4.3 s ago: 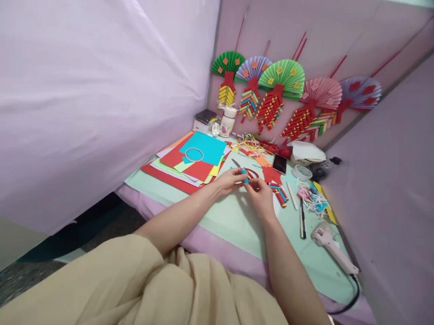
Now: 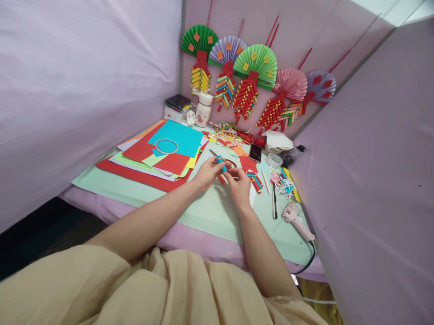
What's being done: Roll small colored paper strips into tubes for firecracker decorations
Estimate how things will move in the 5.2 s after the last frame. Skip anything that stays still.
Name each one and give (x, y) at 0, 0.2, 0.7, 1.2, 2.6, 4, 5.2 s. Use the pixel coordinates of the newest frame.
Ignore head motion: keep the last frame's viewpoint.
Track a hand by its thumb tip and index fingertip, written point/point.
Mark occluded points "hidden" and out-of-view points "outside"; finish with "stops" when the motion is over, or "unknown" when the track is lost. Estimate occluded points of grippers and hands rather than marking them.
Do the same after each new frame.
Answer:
small blue rolled paper strip: (222, 164) (223, 165) (223, 164) (221, 164) (218, 165) (222, 176) (222, 164)
left hand: (227, 163)/(224, 162) (228, 163)/(225, 163) (229, 165)/(229, 163) (227, 167)/(227, 166) (225, 165)/(225, 164) (226, 173)/(228, 173) (226, 167)/(227, 164)
right hand: (226, 172)/(228, 173) (226, 173)/(228, 173) (226, 172)/(225, 171) (228, 172)/(229, 166) (226, 174)/(232, 162) (217, 184)/(228, 158) (229, 172)/(228, 166)

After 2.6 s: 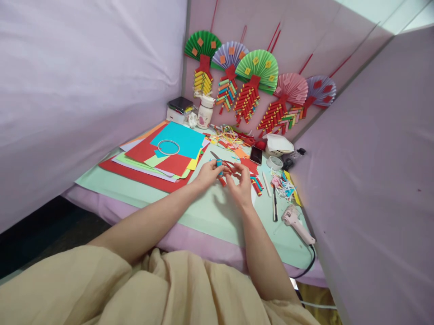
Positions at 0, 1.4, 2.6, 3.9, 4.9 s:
small blue rolled paper strip: (220, 167) (223, 177) (224, 166) (225, 176) (221, 175)
left hand: (226, 167)/(226, 166) (228, 175)/(229, 174) (228, 169)/(228, 166) (227, 173)/(231, 171) (227, 172)/(226, 171)
right hand: (227, 176)/(234, 164) (218, 186)/(230, 160) (230, 174)/(229, 168) (219, 183)/(233, 159) (227, 176)/(232, 165)

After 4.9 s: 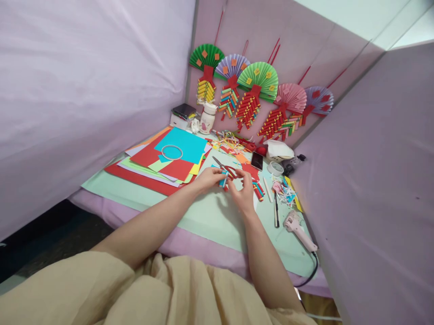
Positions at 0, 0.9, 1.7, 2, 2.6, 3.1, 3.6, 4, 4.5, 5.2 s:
small blue rolled paper strip: (224, 180) (226, 184) (226, 185) (226, 185) (222, 176) (223, 177) (225, 181) (227, 183) (229, 183) (233, 181)
left hand: (229, 177)/(229, 176) (231, 183)/(231, 184) (230, 184)/(230, 185) (231, 184)/(231, 185) (224, 172)/(224, 172) (224, 172)/(225, 173) (229, 177)/(231, 177) (230, 179)/(234, 177) stops
right hand: (230, 181)/(235, 171) (234, 180)/(233, 180) (233, 181)/(233, 182) (234, 181)/(233, 182) (234, 183)/(234, 186) (301, 182)/(301, 186) (225, 192)/(234, 164) (224, 191)/(235, 165) (224, 190)/(236, 166) (228, 191)/(240, 167)

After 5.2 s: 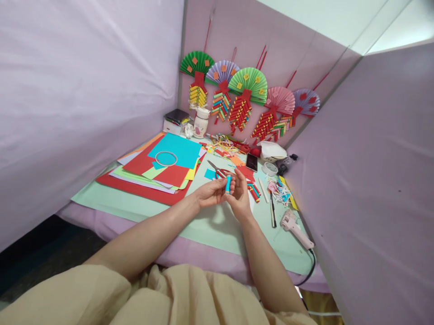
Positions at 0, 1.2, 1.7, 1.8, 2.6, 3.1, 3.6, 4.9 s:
small blue rolled paper strip: (229, 185) (226, 179) (227, 180) (226, 180) (227, 183) (226, 185) (226, 186) (223, 177)
left hand: (227, 180)/(231, 179) (226, 176)/(224, 174) (225, 178)/(222, 168) (226, 177)/(224, 168) (222, 181)/(224, 180) (223, 183)/(225, 185) (221, 185)/(224, 179) (225, 176)/(224, 177)
right hand: (224, 195)/(235, 170) (230, 183)/(231, 181) (229, 183)/(230, 183) (231, 182)/(231, 184) (238, 183)/(235, 179) (236, 188)/(233, 185) (235, 189)/(232, 189) (230, 186)/(229, 181)

